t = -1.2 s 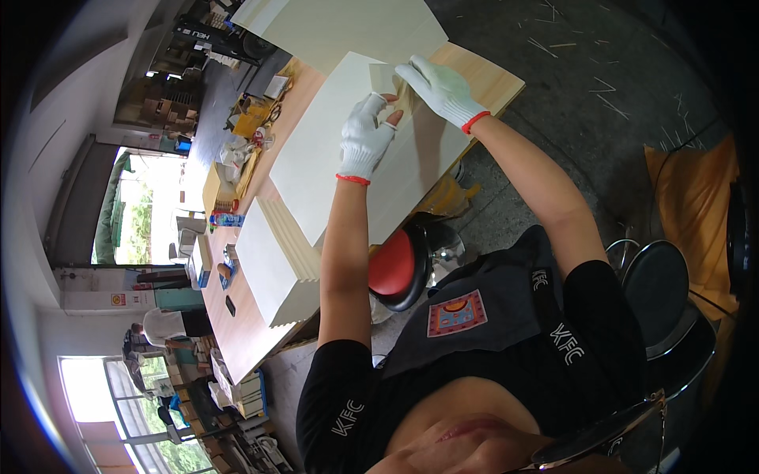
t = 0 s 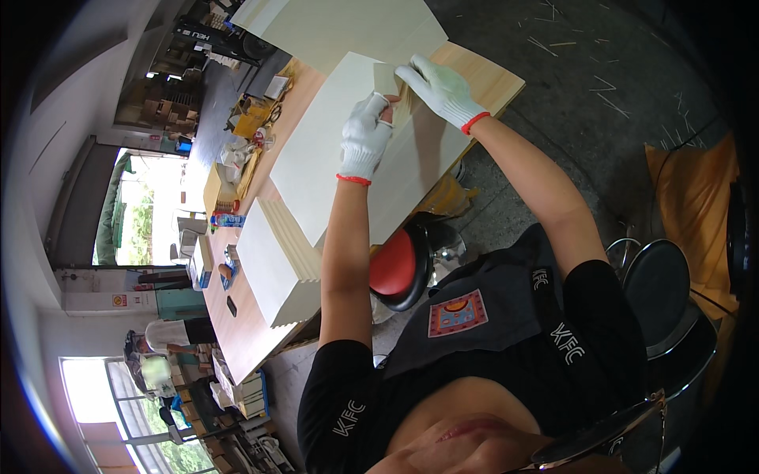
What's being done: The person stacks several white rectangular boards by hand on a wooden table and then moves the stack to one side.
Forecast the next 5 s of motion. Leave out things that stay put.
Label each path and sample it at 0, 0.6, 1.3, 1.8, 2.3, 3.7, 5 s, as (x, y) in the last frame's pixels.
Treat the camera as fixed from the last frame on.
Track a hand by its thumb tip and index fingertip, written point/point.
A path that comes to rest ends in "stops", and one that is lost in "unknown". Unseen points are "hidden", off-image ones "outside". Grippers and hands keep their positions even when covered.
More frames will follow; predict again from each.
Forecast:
bunch of white rectangular boards: (332, 142) (332, 142) (330, 144) (328, 155) (298, 208) (259, 252) (230, 299)
left hand: (395, 112)/(393, 99) (392, 110)/(393, 100) (394, 126)/(398, 101) (394, 130)/(369, 92) (272, 140)/(269, 137) (206, 271)/(201, 253) (198, 308)/(177, 308)
right hand: (401, 72)/(415, 76) (400, 71)/(415, 76) (410, 92)/(417, 82) (412, 140)/(401, 117) (420, 139)/(383, 120) (342, 230)/(308, 205) (218, 260)/(205, 243)

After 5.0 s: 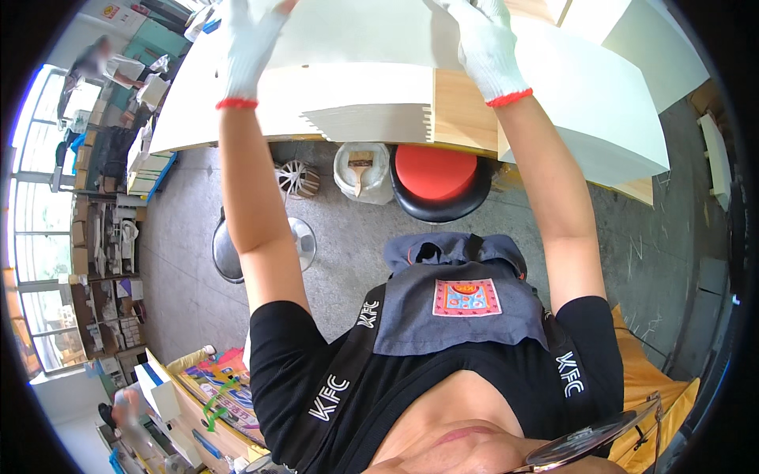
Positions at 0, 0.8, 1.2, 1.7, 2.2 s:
bunch of white rectangular boards: (359, 30) (367, 56) stops
left hand: outside (314, 114)/(312, 90) (312, 112)/(314, 91) (309, 112)/(312, 97) (310, 110)/(317, 92)
right hand: outside (416, 110)/(420, 92) (427, 109)/(429, 103) (436, 109)/(427, 109) (438, 107)/(429, 98)

